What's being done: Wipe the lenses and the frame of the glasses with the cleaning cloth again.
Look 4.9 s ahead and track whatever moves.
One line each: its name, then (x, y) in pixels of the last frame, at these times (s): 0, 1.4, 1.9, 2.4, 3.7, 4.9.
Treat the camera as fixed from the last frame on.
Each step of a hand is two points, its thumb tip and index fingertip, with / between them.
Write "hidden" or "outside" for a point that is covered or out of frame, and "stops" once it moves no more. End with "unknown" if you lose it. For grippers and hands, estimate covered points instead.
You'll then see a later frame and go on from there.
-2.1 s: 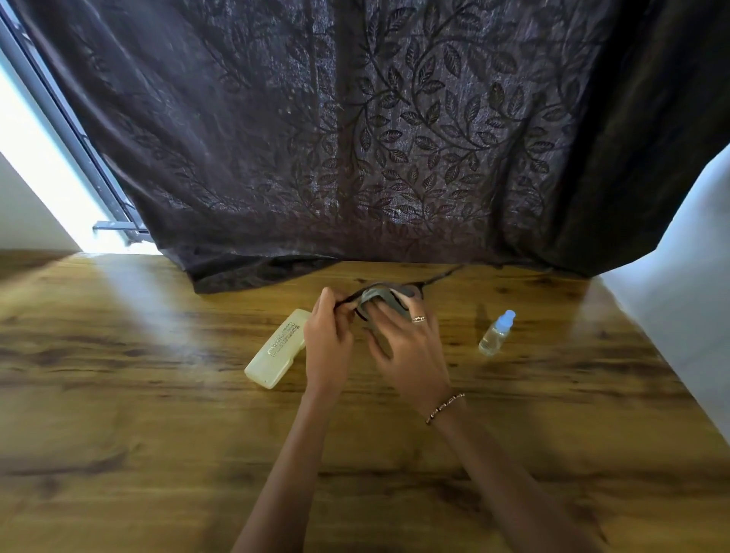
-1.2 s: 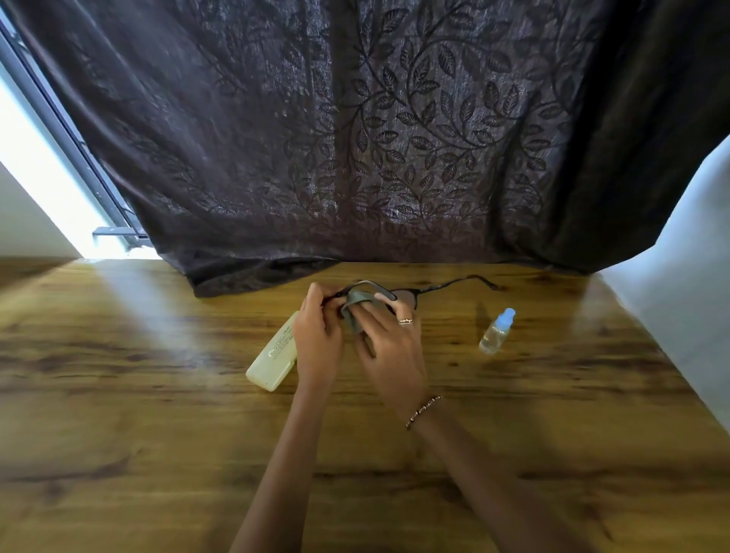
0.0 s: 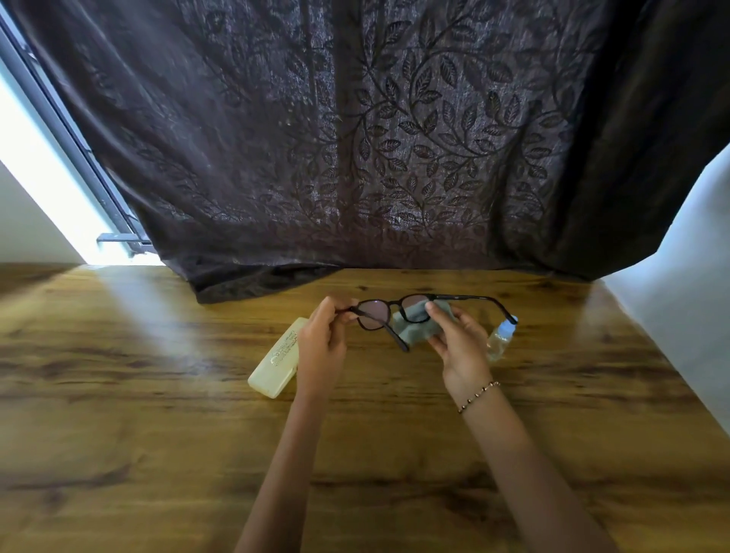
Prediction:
black-framed glasses: (395, 309) (375, 320) (367, 318) (368, 326) (352, 322) (363, 333)
grey-green cleaning cloth: (420, 324) (395, 307) (394, 307) (382, 331) (350, 370) (390, 328)
left hand: (342, 315)/(355, 305) (373, 308)/(377, 314) (357, 312)/(367, 314) (357, 321)/(370, 326) (343, 323)/(331, 337) (376, 328)/(373, 318)
right hand: (427, 304)/(436, 304) (398, 331)/(387, 312) (405, 320)/(396, 303) (386, 338)/(378, 319) (370, 330)/(361, 325) (378, 285)/(371, 289)

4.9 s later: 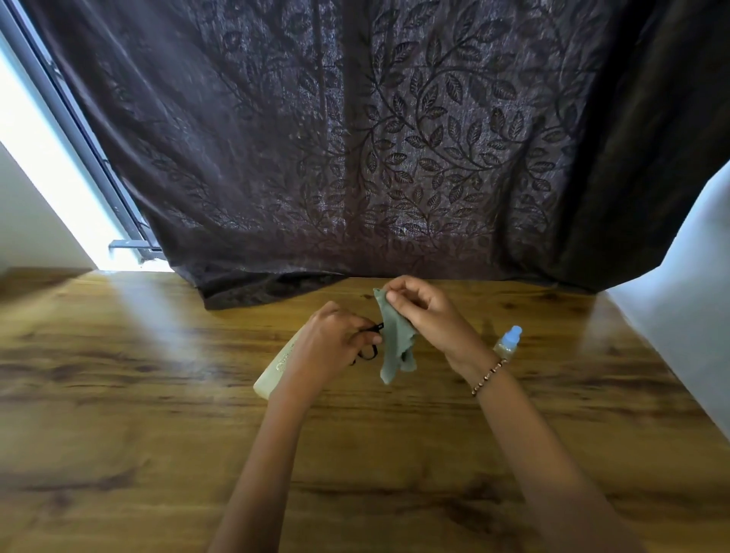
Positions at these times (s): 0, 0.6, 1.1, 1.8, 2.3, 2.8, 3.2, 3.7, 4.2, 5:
black-framed glasses: (368, 341) (368, 345) (367, 332) (344, 307) (347, 307) (377, 340) (403, 364) (403, 367) (345, 368) (353, 382)
grey-green cleaning cloth: (396, 336) (384, 357) (391, 349) (411, 340) (386, 328) (406, 324) (391, 331) (381, 336) (440, 329) (380, 347)
left hand: (381, 336)/(379, 326) (378, 333)/(378, 330) (376, 325)/(374, 319) (340, 310)/(341, 299) (314, 294)/(330, 289) (336, 328)/(361, 316) (383, 319)/(388, 326) (380, 316)/(384, 323) (327, 314)/(331, 323) (357, 326)/(366, 332)
right hand: (384, 293)/(377, 298) (379, 324)/(374, 325) (384, 326)/(380, 320) (425, 312)/(421, 308) (397, 310)/(395, 305) (408, 304)/(406, 299) (399, 306)/(392, 303) (393, 312)/(383, 303) (440, 311)/(439, 306) (389, 322)/(387, 323)

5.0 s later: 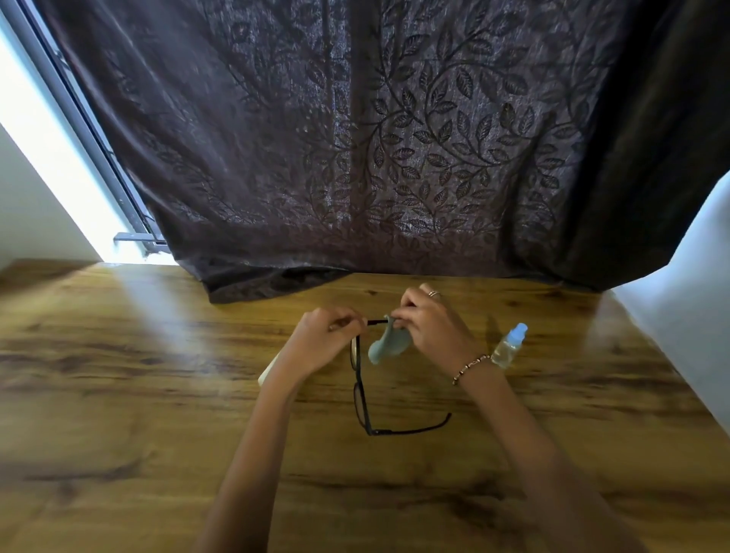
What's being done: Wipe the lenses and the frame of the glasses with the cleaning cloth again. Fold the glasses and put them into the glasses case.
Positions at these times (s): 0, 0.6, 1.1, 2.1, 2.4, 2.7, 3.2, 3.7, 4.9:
black-framed glasses: (358, 377) (362, 380) (344, 372) (344, 351) (364, 342) (380, 338) (388, 343) (382, 345) (374, 374)
grey-green cleaning cloth: (389, 342) (399, 344) (402, 332) (428, 345) (417, 354) stops
left hand: (363, 321)/(371, 327) (360, 323)/(366, 338) (340, 313)/(348, 332) (319, 306)/(323, 314) (334, 306)/(332, 313) (345, 309)/(347, 318) (350, 313)/(351, 317) (343, 316)/(344, 318) (343, 354)/(343, 362)
right hand: (395, 318)/(392, 318) (397, 340)/(393, 334) (415, 313)/(409, 315) (440, 328)/(443, 320) (445, 321)/(446, 323) (418, 317)/(425, 314) (414, 324)/(413, 323) (396, 342)/(395, 336) (390, 363)/(384, 362)

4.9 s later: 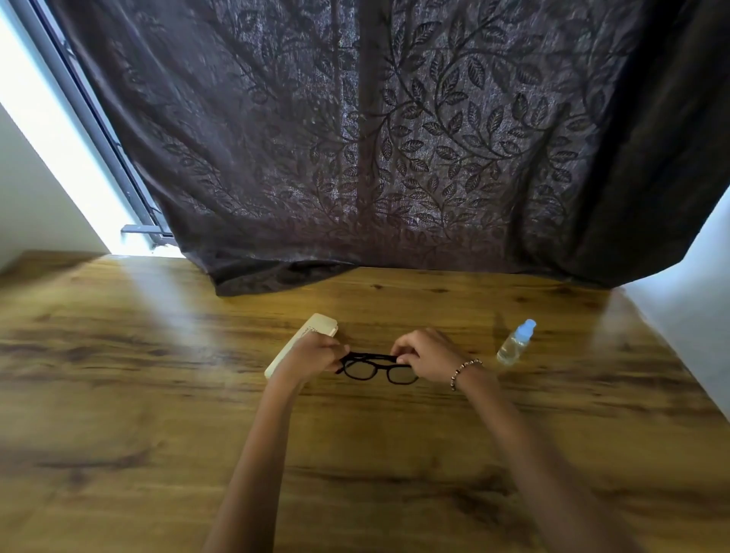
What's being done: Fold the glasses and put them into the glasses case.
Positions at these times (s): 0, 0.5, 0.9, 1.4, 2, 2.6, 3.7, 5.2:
black-framed glasses: (380, 368) (359, 378) (370, 381) (376, 390) (366, 402) stops
pale yellow glasses case: (302, 340) (301, 346) (329, 344) (336, 345) (334, 345) (325, 347) (320, 345) (326, 343)
left hand: (350, 348)/(349, 356) (306, 374)/(286, 335) (332, 369)/(325, 331) (332, 368)/(331, 330) (332, 368)/(332, 326) (318, 373)/(309, 324) (320, 366)/(298, 322) (323, 362)/(300, 322)
right hand: (396, 358)/(390, 357) (382, 358)/(365, 360) (400, 367)/(358, 339) (392, 374)/(383, 376) (382, 386)/(378, 384) (374, 353)/(370, 324) (372, 325)/(371, 321) (411, 402)/(402, 391)

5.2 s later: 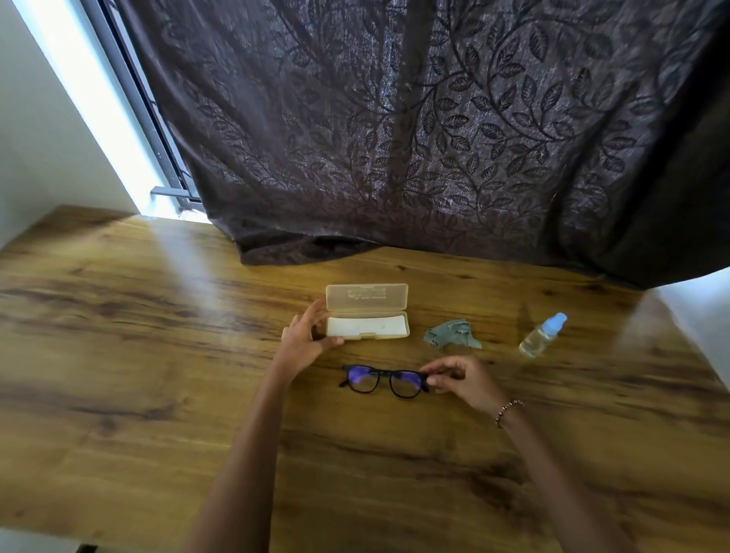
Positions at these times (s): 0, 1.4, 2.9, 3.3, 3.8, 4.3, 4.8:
black-framed glasses: (384, 380) (378, 313) (360, 318) (360, 321) (366, 319) (379, 310) (379, 310)
right hand: (430, 384)/(422, 373) (418, 315)/(411, 309) (363, 311)/(359, 306) (367, 314)/(361, 313) (398, 314)/(394, 312) (418, 317)/(414, 315) (439, 318)/(436, 317)

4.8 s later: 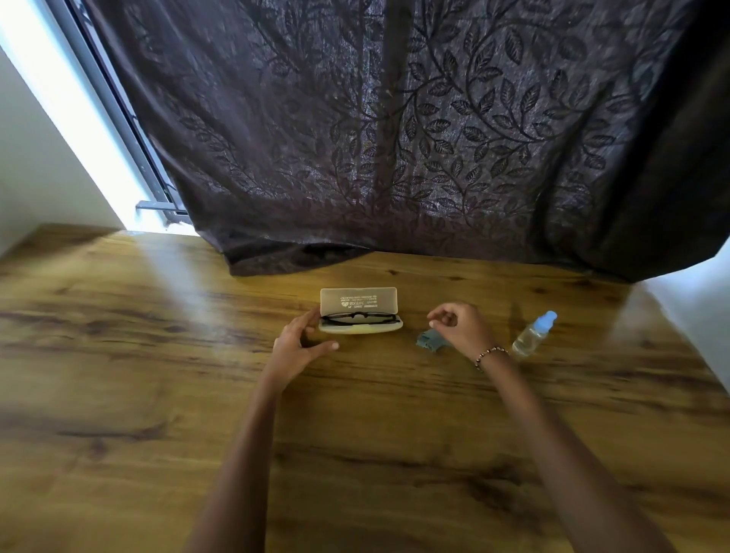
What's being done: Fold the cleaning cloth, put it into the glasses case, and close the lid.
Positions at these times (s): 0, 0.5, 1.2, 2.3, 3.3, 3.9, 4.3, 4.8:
grey-green cleaning cloth: (432, 340) (449, 333) (502, 320) (532, 274) (518, 275) (487, 283) (480, 284) (477, 276)
pale yellow glasses case: (359, 312) (368, 310) (379, 311) stops
left hand: (337, 347)/(318, 307) (366, 306)/(361, 290) (452, 321)/(445, 287) (426, 274)/(436, 264) (408, 262)/(420, 263) (406, 269)/(413, 257) (393, 260)/(407, 258) (398, 268)/(406, 254)
right hand: (431, 322)/(428, 321) (461, 341)/(454, 321) (457, 302)/(456, 296) (454, 280)/(460, 272) (449, 264)/(439, 261) (441, 267)/(438, 260) (441, 266)/(431, 261) (434, 270)/(433, 260)

